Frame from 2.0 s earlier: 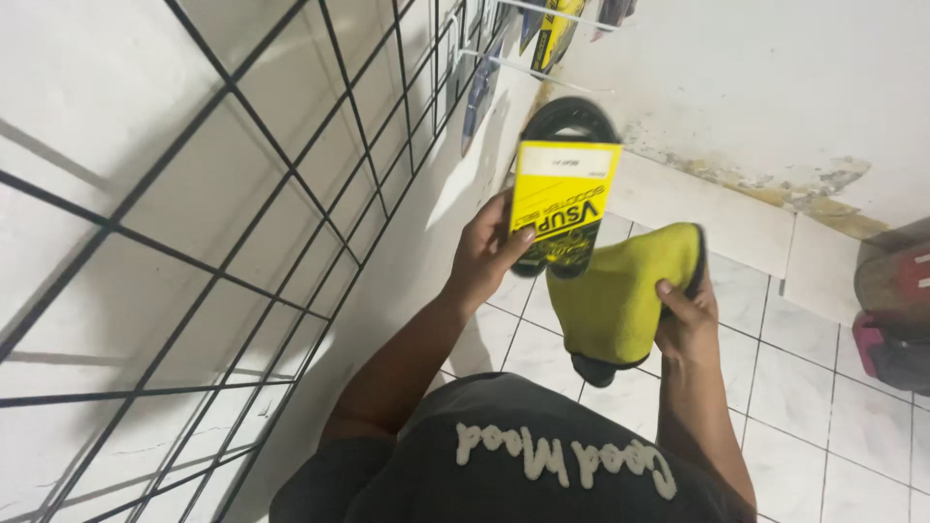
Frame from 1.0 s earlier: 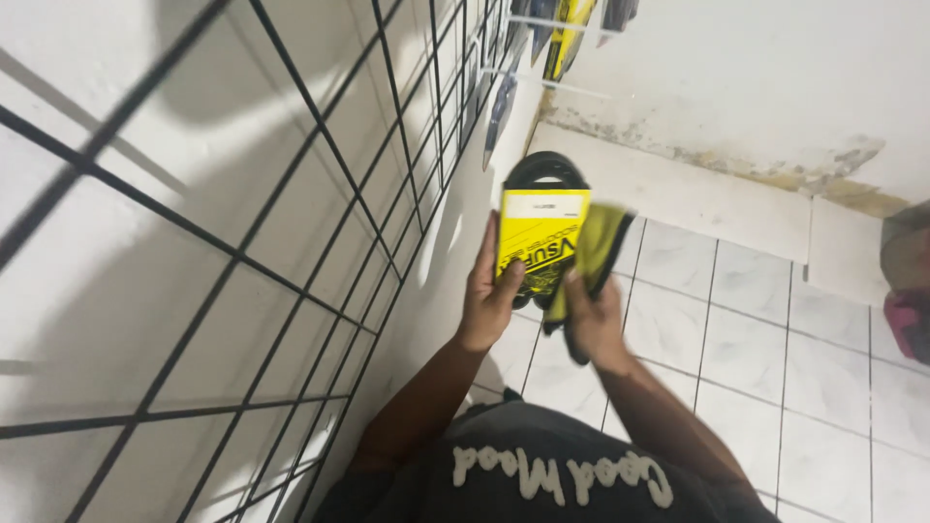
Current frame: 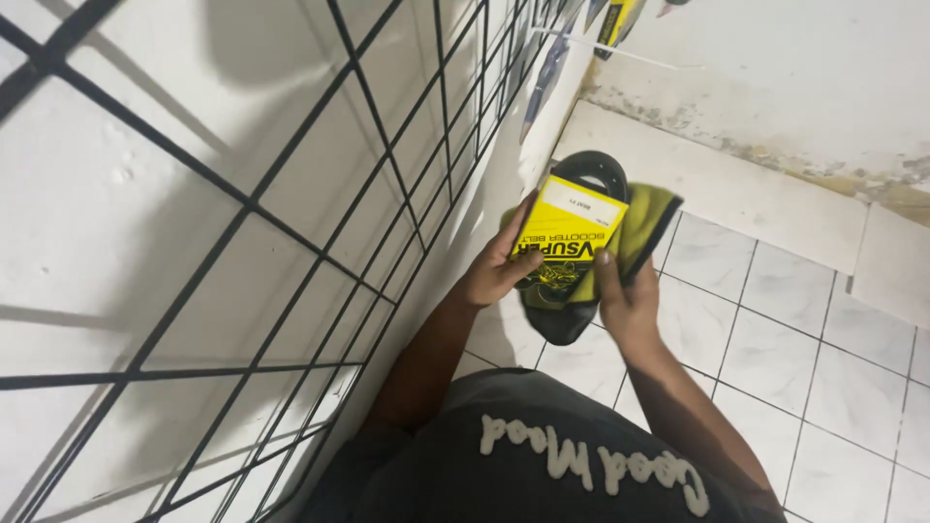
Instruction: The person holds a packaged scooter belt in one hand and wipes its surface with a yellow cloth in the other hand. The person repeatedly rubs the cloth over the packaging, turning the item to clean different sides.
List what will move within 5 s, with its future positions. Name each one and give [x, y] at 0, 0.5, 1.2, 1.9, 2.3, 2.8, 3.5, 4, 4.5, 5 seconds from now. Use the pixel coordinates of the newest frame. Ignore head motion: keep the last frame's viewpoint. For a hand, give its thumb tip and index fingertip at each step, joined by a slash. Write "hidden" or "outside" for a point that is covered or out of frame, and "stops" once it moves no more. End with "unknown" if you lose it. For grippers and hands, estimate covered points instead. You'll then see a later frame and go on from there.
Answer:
scooter belt in yellow packaging: [573, 228] [568, 231] [606, 245] [588, 238] [594, 210] [579, 212] [566, 228] [569, 240] [577, 216] [569, 213]
yellow cloth with dark trim: [625, 247] [621, 250] [670, 259] [627, 228] [609, 261] [558, 260] [597, 189] [605, 202] [557, 271] [569, 265]
left hand: [540, 256]/[531, 192] [549, 262]/[527, 199] [581, 322]/[564, 239] [564, 309]/[560, 234] [555, 288]/[547, 213] [539, 286]/[538, 216] [552, 298]/[555, 223] [554, 305]/[557, 226] [531, 286]/[538, 206] [531, 290]/[531, 212]
right hand: [598, 255]/[596, 247] [604, 250]/[593, 240] [635, 261]/[653, 230] [596, 266]/[620, 216] [544, 311]/[552, 257] [532, 315]/[525, 266] [563, 233]/[563, 183] [565, 240]/[568, 189] [557, 328]/[536, 289] [563, 325]/[540, 286]

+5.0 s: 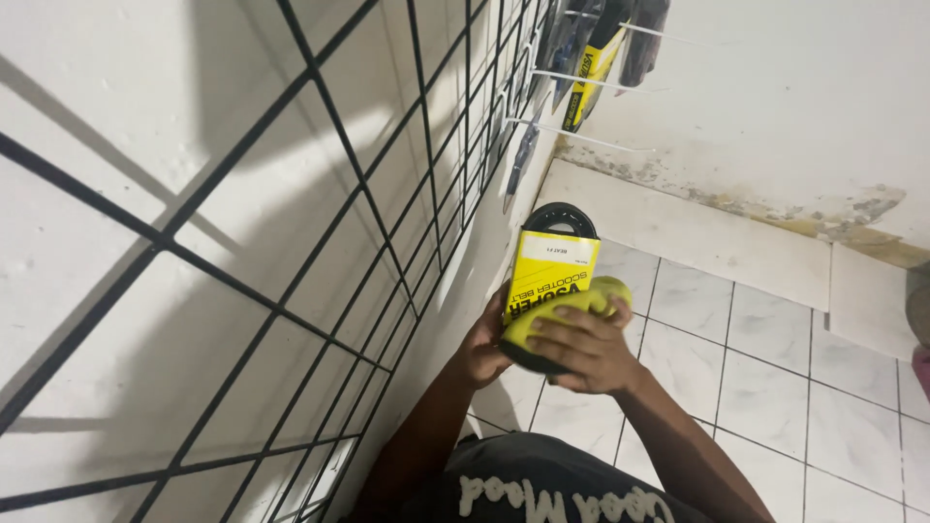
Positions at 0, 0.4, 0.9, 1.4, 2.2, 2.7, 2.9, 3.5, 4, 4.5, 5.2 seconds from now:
scooter belt in yellow packaging: [552, 275] [549, 283] [555, 285] [555, 288] [556, 282] [548, 271] [559, 283] [559, 280] [568, 282] [546, 266] [566, 293]
yellow cloth with dark trim: [557, 324] [574, 284] [573, 288] [557, 281] [552, 339] [534, 321] [536, 339] [537, 340] [557, 345] [564, 338] [577, 369]
left hand: [522, 349]/[517, 275] [529, 348]/[523, 276] [530, 350]/[526, 282] [532, 354]/[527, 289] [521, 358]/[516, 280] [520, 350]/[505, 273] [519, 357]/[512, 275] [525, 345]/[522, 289] [520, 358]/[517, 276] [518, 357]/[504, 279] [526, 371]/[529, 296]
right hand: [555, 383]/[530, 346] [571, 329]/[565, 279] [547, 334]/[541, 290] [543, 328]/[529, 286] [561, 403]/[534, 367] [527, 375]/[501, 330] [568, 380]/[514, 344] [565, 394]/[515, 349] [608, 378]/[533, 348] [586, 386]/[540, 348] [582, 418]/[562, 384]

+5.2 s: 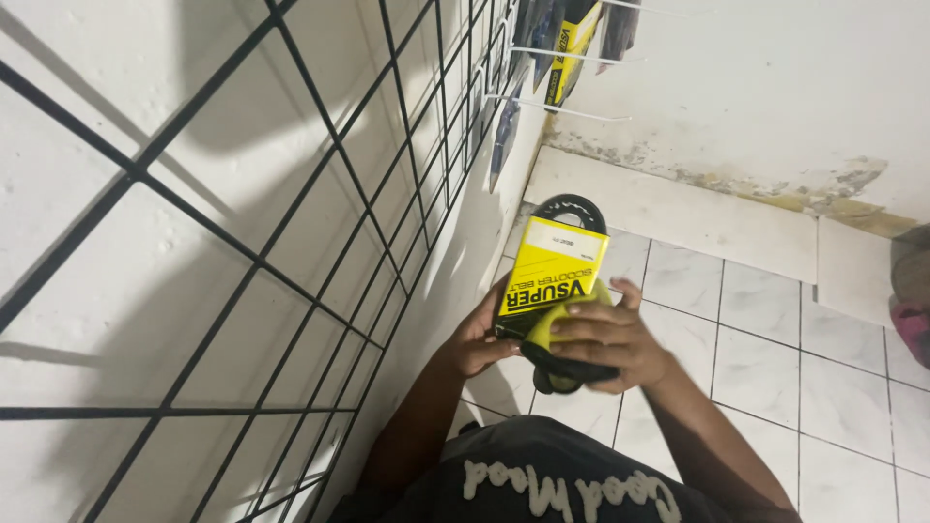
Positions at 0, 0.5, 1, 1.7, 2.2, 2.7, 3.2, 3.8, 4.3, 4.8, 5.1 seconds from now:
scooter belt in yellow packaging: [554, 267] [549, 271] [554, 278] [554, 265] [549, 260] [563, 271] [564, 272] [567, 279] [551, 269] [539, 259] [528, 255]
yellow cloth with dark trim: [567, 338] [574, 278] [566, 287] [527, 314] [535, 311] [547, 318] [552, 320] [559, 291] [544, 292] [537, 293] [519, 316]
left hand: [518, 346]/[518, 272] [524, 340]/[521, 262] [533, 353]/[530, 276] [528, 346]/[529, 289] [526, 345]/[520, 273] [523, 345]/[519, 272] [523, 344]/[520, 280] [538, 354]/[533, 280] [526, 343]/[521, 271] [515, 335]/[505, 266] [507, 327]/[490, 259]
right hand: [573, 386]/[552, 354] [580, 309]/[570, 261] [539, 295]/[540, 243] [511, 357]/[501, 309] [522, 360]/[503, 307] [547, 358]/[526, 311] [523, 351]/[506, 329] [546, 300]/[542, 251] [535, 308]/[522, 259] [535, 309]/[521, 260] [522, 349]/[508, 304]

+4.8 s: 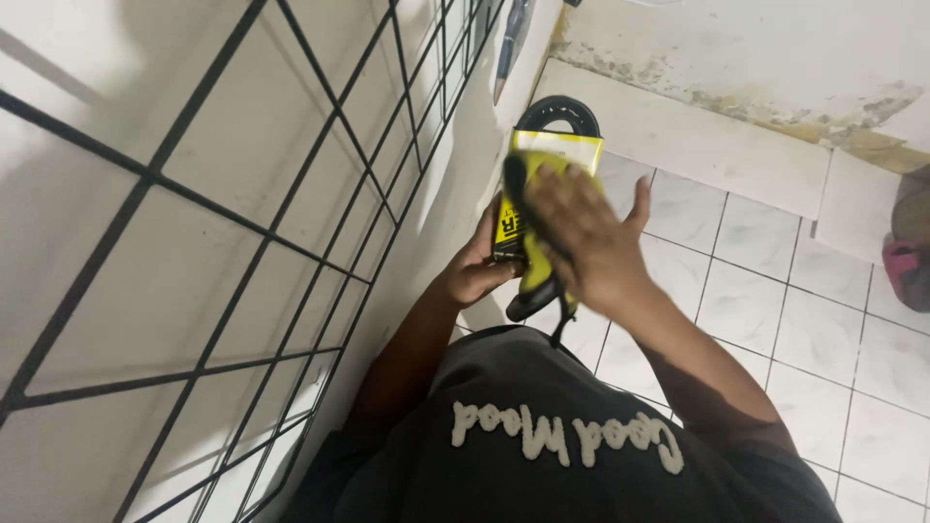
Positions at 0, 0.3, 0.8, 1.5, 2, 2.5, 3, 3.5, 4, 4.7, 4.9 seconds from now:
scooter belt in yellow packaging: [545, 186] [534, 181] [535, 190] [531, 185] [521, 186] [536, 189] [525, 174] [559, 170] [556, 188] [539, 184] [539, 182]
yellow cloth with dark trim: [542, 225] [520, 249] [570, 232] [542, 256] [554, 233] [553, 262] [564, 259] [546, 258] [537, 232] [542, 247] [532, 258]
left hand: [514, 269]/[507, 192] [505, 260]/[489, 185] [513, 271]/[505, 193] [511, 252]/[485, 182] [511, 251]/[481, 184] [524, 256]/[495, 191] [560, 204]/[486, 153] [518, 179]/[559, 172] [491, 197]/[536, 203] [486, 200]/[533, 184] [480, 194]/[526, 186]
right hand: [538, 242]/[526, 186] [521, 285]/[508, 236] [556, 214]/[579, 147] [539, 265]/[561, 210] [545, 232]/[580, 163] [546, 272]/[580, 229] [550, 277]/[554, 245] [525, 306]/[527, 257] [520, 237]/[544, 166] [537, 278]/[552, 222] [523, 301]/[512, 254]

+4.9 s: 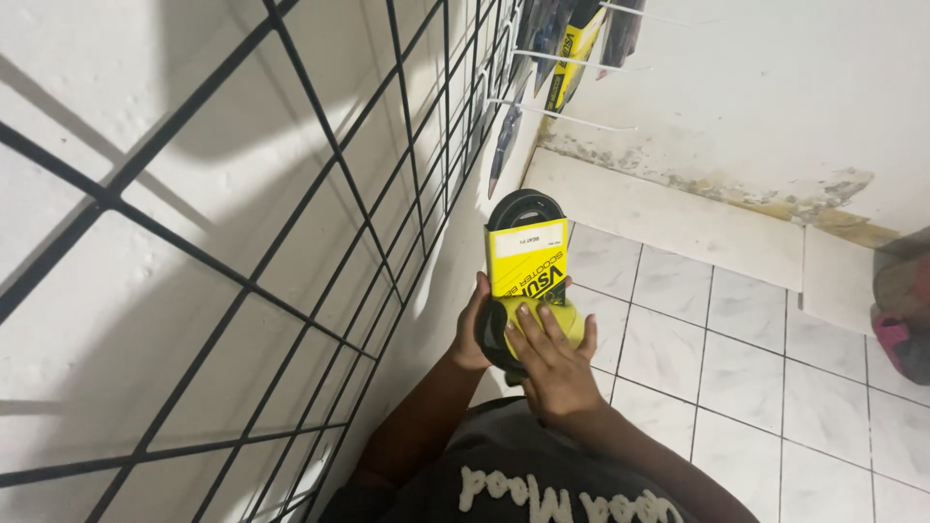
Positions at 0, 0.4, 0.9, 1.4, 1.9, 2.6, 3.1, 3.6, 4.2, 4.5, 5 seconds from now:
scooter belt in yellow packaging: [529, 264] [532, 266] [561, 287] [550, 278] [553, 283] [533, 265] [534, 266] [537, 271] stops
yellow cloth with dark trim: [526, 333] [535, 335] [551, 299] [540, 298] [540, 295] [523, 324] [533, 333] [533, 343] [541, 312] stops
left hand: [477, 275]/[517, 268] [484, 275]/[536, 262] [512, 289]/[547, 295] [503, 284]/[542, 285] [506, 286]/[538, 294] [481, 255]/[541, 267] [482, 262]/[537, 256] [485, 270]/[538, 256] [494, 290]/[534, 281] [502, 290]/[540, 275] [489, 288]/[528, 275]
right hand: [519, 374]/[507, 329] [526, 373]/[550, 310] [521, 313]/[542, 247] [514, 311]/[530, 253] [520, 312]/[533, 257] [507, 364]/[498, 323] [536, 357]/[510, 342] [548, 366]/[518, 344] [532, 338]/[520, 292] [531, 338]/[526, 290] [552, 334]/[548, 284]

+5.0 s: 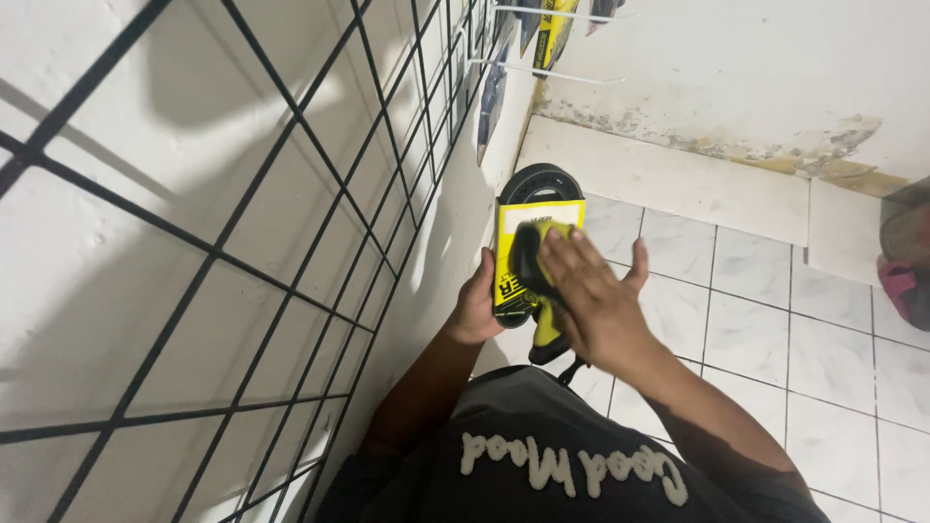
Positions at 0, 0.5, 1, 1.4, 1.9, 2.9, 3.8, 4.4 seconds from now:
scooter belt in yellow packaging: [535, 244] [537, 250] [535, 241] [532, 240] [532, 239] [531, 242] [550, 251] [556, 251]
yellow cloth with dark trim: [542, 276] [569, 263] [551, 285] [550, 312] [541, 323] [545, 326] [527, 302] [529, 284]
left hand: [486, 258]/[524, 242] [494, 258]/[539, 244] [484, 255]/[524, 238] [481, 246]/[526, 224] [481, 245]/[527, 235] [481, 249]/[532, 231] [495, 255]/[539, 262] [508, 264]/[547, 270]
right hand: [549, 298]/[542, 248] [568, 269]/[573, 217] [563, 309]/[556, 263] [569, 340]/[549, 301] [558, 353]/[532, 317] [564, 341]/[539, 324] [515, 323]/[497, 282] [518, 304]/[509, 256]

